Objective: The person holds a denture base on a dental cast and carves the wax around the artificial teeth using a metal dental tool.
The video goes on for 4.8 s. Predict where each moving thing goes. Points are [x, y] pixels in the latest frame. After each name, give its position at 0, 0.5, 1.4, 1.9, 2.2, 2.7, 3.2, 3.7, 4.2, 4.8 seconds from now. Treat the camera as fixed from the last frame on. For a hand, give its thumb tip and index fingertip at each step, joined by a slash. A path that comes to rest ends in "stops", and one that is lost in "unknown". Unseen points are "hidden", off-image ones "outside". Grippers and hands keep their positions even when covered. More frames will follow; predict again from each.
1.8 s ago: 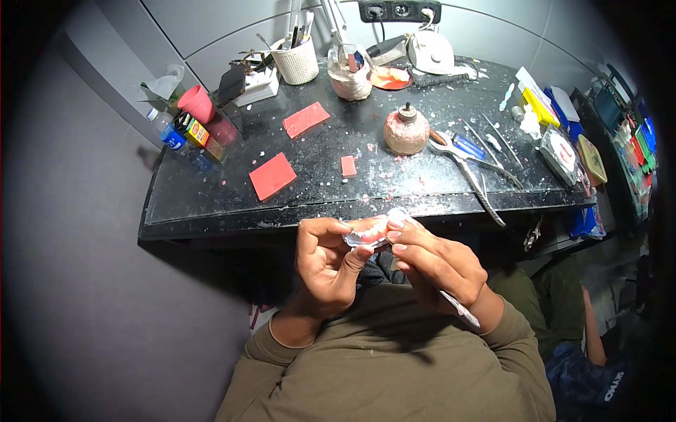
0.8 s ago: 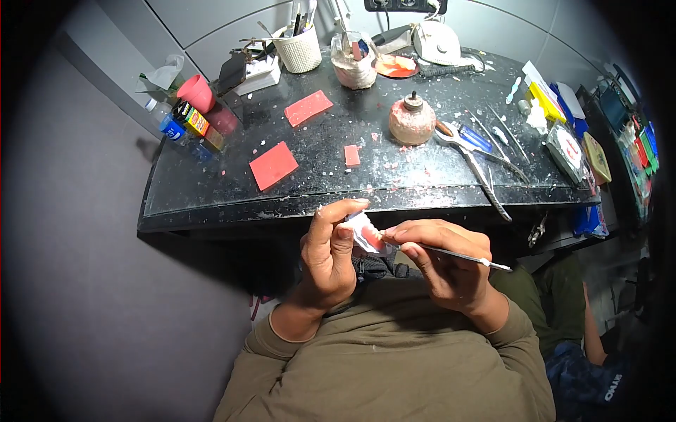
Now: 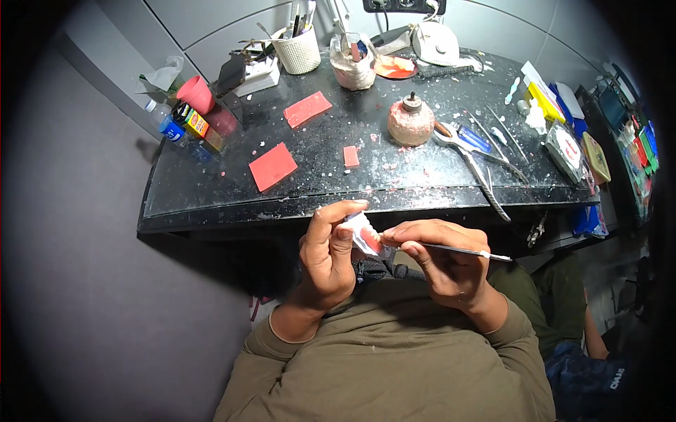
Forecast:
dental cast with pink wax denture: [367, 237] [366, 238] [365, 237] [362, 246] [370, 246] [374, 218] [373, 226] [373, 226] [382, 222] [390, 247]
metal wax carving tool: [449, 249] [449, 247] [446, 248] [480, 222] [441, 279] [453, 270] [434, 289] [435, 287] [474, 274] [489, 303]
left hand: [344, 226]/[359, 204] [343, 225]/[359, 205] [344, 223]/[358, 205] [348, 204]/[377, 213] [350, 203]/[379, 210] [369, 231]/[360, 193] [378, 242]/[360, 215] [375, 242]/[363, 217] [380, 239]/[371, 214] [384, 267]/[374, 225]
right hand: [402, 245]/[399, 236] [402, 246]/[398, 235] [401, 247]/[395, 235] [448, 227]/[445, 224] [402, 258]/[398, 237] [418, 234]/[421, 221] [399, 254]/[397, 237] [397, 254]/[399, 236] [423, 253]/[425, 216] [436, 302]/[443, 267]

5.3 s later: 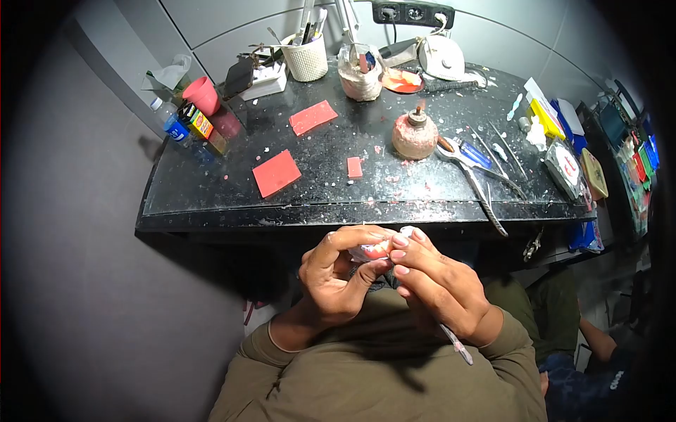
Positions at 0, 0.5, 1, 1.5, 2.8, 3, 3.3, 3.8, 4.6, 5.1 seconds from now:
metal wax carving tool: [436, 319] [433, 316] [440, 311] [457, 263] [507, 235] [470, 292] [461, 283] [456, 299] [446, 302] [448, 303]
left hand: [385, 264]/[376, 238] [385, 264]/[375, 237] [384, 268]/[372, 237] [373, 255]/[370, 209] [376, 252]/[380, 211] [387, 259]/[379, 217] [384, 257]/[378, 221] [378, 263]/[385, 215] stops
right hand: [398, 282]/[404, 263] [397, 277]/[404, 260] [403, 275]/[407, 261] [418, 250]/[415, 241] [476, 245]/[465, 237] [430, 279]/[425, 254] [422, 259]/[414, 230] [422, 271]/[417, 264] [408, 274]/[410, 263] [410, 273]/[410, 264]

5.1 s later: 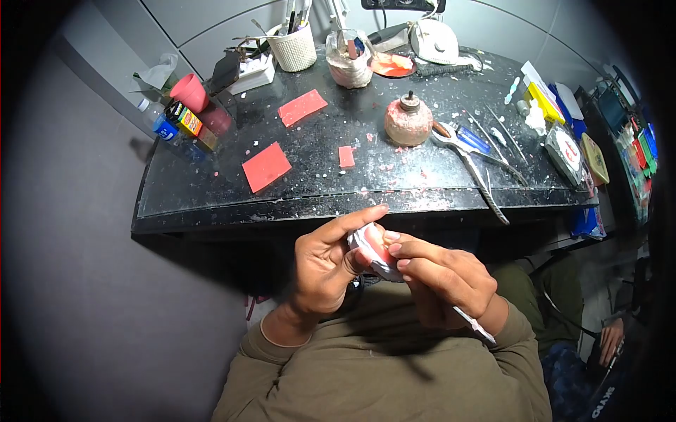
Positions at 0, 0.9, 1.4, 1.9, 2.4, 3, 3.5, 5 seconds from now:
dental cast with pink wax denture: [375, 251] [370, 264] [370, 264] [375, 244] [369, 235] stops
metal wax carving tool: [447, 300] [457, 282] [456, 281] [497, 238] [452, 294] [428, 305] [430, 306] [456, 258]
left hand: [369, 258]/[374, 207] [362, 237]/[396, 228] [359, 234]/[395, 226] [365, 244]/[376, 206] [374, 255]/[354, 228] [374, 256]/[346, 231] [376, 255]/[349, 234] [372, 258]/[355, 201]
right hand: [406, 268]/[406, 259] [413, 272]/[412, 267] [413, 272]/[410, 265] [445, 247]/[448, 235] [415, 267]/[425, 252] [395, 269]/[396, 254] [395, 267]/[398, 250] [408, 249]/[406, 239]

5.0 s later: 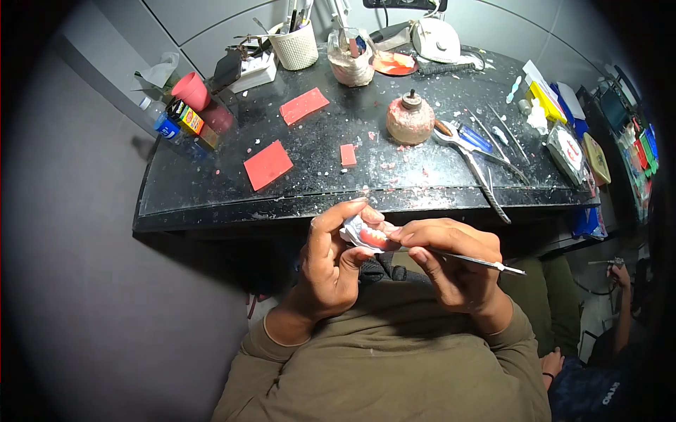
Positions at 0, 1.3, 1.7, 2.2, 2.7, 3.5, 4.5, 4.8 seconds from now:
dental cast with pink wax denture: [369, 235] [371, 234] [375, 241] [369, 234] [368, 234] [367, 251] stops
metal wax carving tool: [457, 256] [504, 229] [454, 294] [441, 296] [443, 295] [454, 281] [436, 291] [451, 277]
left hand: [374, 256]/[357, 199] [361, 240]/[365, 192] [363, 239]/[371, 192] [365, 246]/[357, 196] [365, 246]/[357, 196] [356, 229]/[388, 207] [359, 225]/[394, 219] [359, 223]/[392, 213]
right hand: [410, 247]/[408, 237] [468, 231]/[461, 227] [416, 260]/[411, 251] [400, 265]/[401, 252] [402, 265]/[401, 253] [415, 261]/[410, 257] [393, 274]/[391, 266] [402, 270]/[403, 258]

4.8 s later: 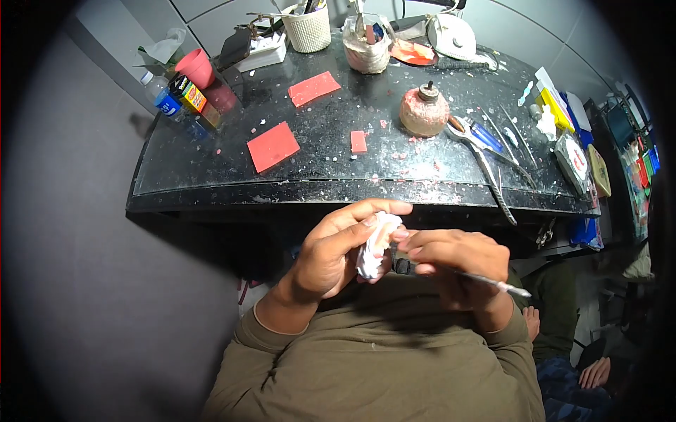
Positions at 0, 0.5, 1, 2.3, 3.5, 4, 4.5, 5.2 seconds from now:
dental cast with pink wax denture: [377, 246] [386, 220] [383, 226] [383, 215] [383, 219] stops
metal wax carving tool: [465, 274] [487, 265] [456, 294] [496, 245] [462, 277] [469, 268] [473, 260] [471, 269]
left hand: [373, 213]/[405, 205] [386, 237]/[366, 195] [387, 245]/[362, 209] [387, 233]/[358, 207] [384, 238]/[356, 201] [378, 233]/[365, 191] [371, 227]/[372, 186] [374, 222]/[382, 184]
right hand: [414, 264]/[417, 253] [446, 253]/[455, 233] [413, 263]/[418, 249] [459, 224]/[461, 212] [424, 243]/[424, 235] [427, 243]/[426, 237] [426, 244]/[425, 235] [439, 238]/[433, 208]

